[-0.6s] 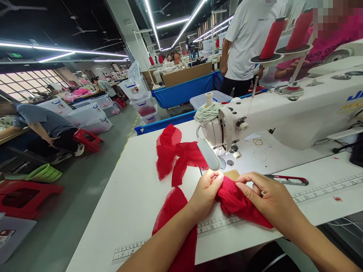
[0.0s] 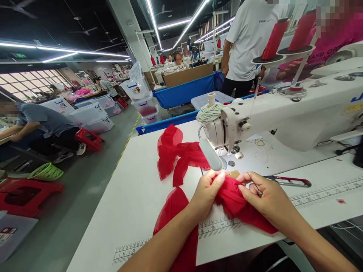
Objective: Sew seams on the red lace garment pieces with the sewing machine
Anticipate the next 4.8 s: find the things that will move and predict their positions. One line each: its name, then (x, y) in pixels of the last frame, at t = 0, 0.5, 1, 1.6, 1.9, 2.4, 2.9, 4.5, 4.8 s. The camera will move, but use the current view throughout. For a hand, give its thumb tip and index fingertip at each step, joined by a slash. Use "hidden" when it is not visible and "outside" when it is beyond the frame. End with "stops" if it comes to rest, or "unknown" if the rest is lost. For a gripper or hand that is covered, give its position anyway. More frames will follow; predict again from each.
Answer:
red lace garment piece: (239, 202) (248, 207) (253, 209) (239, 207) (250, 214) (249, 216) (252, 216) (252, 212) (252, 211)
thin metal tool with dark cord: (259, 191) (268, 201) (267, 186) (275, 189) (279, 191) (256, 186) (288, 192) outside outside
left hand: (227, 175)/(228, 175) (241, 195)/(238, 180) (238, 195)/(230, 174) (220, 185)/(221, 189) (222, 189)/(222, 191) (225, 190)/(225, 195) (220, 190)/(222, 195) (223, 187)/(227, 193) (224, 186)/(227, 193)
right hand: (241, 186)/(239, 187) (249, 176)/(241, 178) (247, 184)/(246, 188) (255, 215)/(245, 216) (262, 184)/(254, 187) (242, 182)/(245, 193) (273, 173)/(274, 178) outside (359, 115)/outside

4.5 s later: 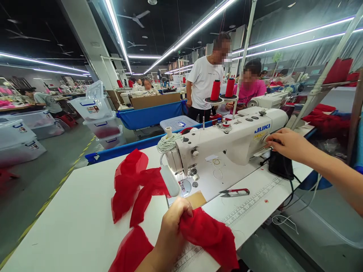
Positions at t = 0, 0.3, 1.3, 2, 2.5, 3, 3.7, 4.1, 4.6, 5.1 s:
red lace garment piece: (210, 234) (210, 233) (208, 232) (211, 237) (210, 238) (214, 235) (211, 236) (210, 246) (208, 243) (196, 247)
thin metal tool with dark cord: (271, 147) (265, 142) (258, 150) stops
left hand: (186, 214)/(188, 220) (186, 213)/(188, 220) (187, 214)/(189, 220) (187, 219)/(190, 222) (194, 219)/(193, 216) (198, 217)/(195, 209) (199, 226)/(200, 212) (197, 221)/(200, 204) (194, 214)/(193, 201) (201, 221)/(201, 208)
right hand: (267, 142)/(266, 143) (262, 141)/(263, 138) (259, 153)/(257, 142) (239, 194)/(235, 189) (225, 226)/(216, 215) (204, 204)/(205, 212) (208, 194)/(208, 199) unknown

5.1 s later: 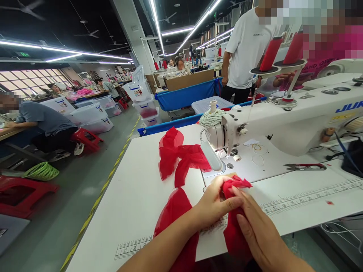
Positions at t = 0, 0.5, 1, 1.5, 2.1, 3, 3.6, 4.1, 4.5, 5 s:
red lace garment piece: (235, 215) (236, 221) (234, 219) (238, 220) (244, 223) (245, 223) (241, 211) (241, 204) (241, 203) (241, 201)
left hand: (244, 195)/(239, 185) (237, 192)/(242, 190) (229, 182)/(224, 186) (235, 186)/(225, 187) (237, 192)/(229, 189) (230, 189)/(227, 191) (221, 176)/(219, 181) (220, 170)/(218, 173) (226, 186)/(223, 174) (236, 199)/(224, 177)
right hand: (241, 215)/(233, 189) (239, 188)/(232, 182) (246, 181)/(242, 188) (240, 181)/(235, 182) (234, 181)/(233, 188) (234, 186)/(233, 189) (231, 174)/(227, 178) (229, 172)/(225, 177) (229, 172)/(222, 173) (230, 172)/(223, 174)

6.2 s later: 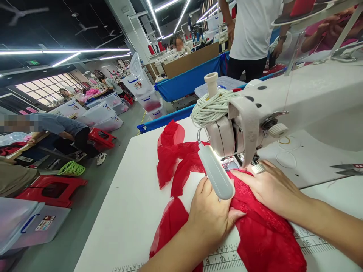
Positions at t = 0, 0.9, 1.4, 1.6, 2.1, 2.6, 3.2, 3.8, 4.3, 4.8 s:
left hand: (251, 216)/(233, 188) (249, 213)/(232, 186) (246, 210)/(233, 181) (215, 181)/(211, 165) (250, 217)/(234, 180) (252, 220)/(234, 182) (253, 220)/(235, 183) (251, 216)/(235, 181) stops

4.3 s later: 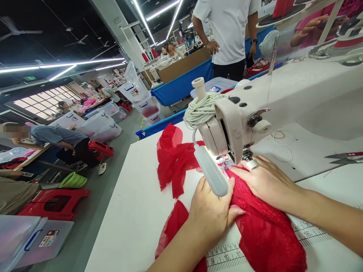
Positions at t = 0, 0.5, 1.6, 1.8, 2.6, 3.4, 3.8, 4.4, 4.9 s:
red lace garment piece: (265, 224) (264, 223) (263, 216) (259, 214) (261, 222) (263, 223) (263, 223) (262, 224) (260, 221)
left hand: (249, 210)/(234, 179) (249, 211)/(232, 179) (249, 214)/(233, 182) (248, 214)/(233, 182) (251, 221)/(232, 184) (256, 230)/(234, 183) (254, 227)/(235, 182) (254, 224)/(233, 182) (250, 219)/(232, 182)
right hand: (241, 173)/(232, 171) (240, 173)/(233, 174) (236, 171)/(235, 176) (239, 174)/(230, 171) (242, 177)/(236, 185) (248, 175)/(237, 181) (246, 177)/(241, 183) (246, 173)/(244, 184) (246, 174)/(234, 175)

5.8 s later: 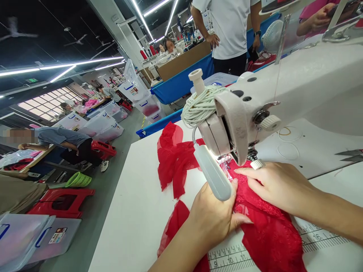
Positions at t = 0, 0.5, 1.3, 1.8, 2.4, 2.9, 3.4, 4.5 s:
red lace garment piece: (266, 222) (267, 222) (262, 219) (262, 219) (258, 218) (260, 216) (263, 216) (262, 219)
left hand: (260, 227)/(235, 182) (258, 227)/(235, 181) (257, 224)/(235, 179) (257, 227)/(236, 179) (248, 210)/(235, 183) (251, 213)/(235, 184) (239, 201)/(231, 179) (222, 183)/(225, 183)
right hand: (255, 175)/(249, 186) (255, 174)/(245, 183) (252, 172)/(253, 185) (252, 172)/(254, 185) (240, 179)/(235, 165) unknown

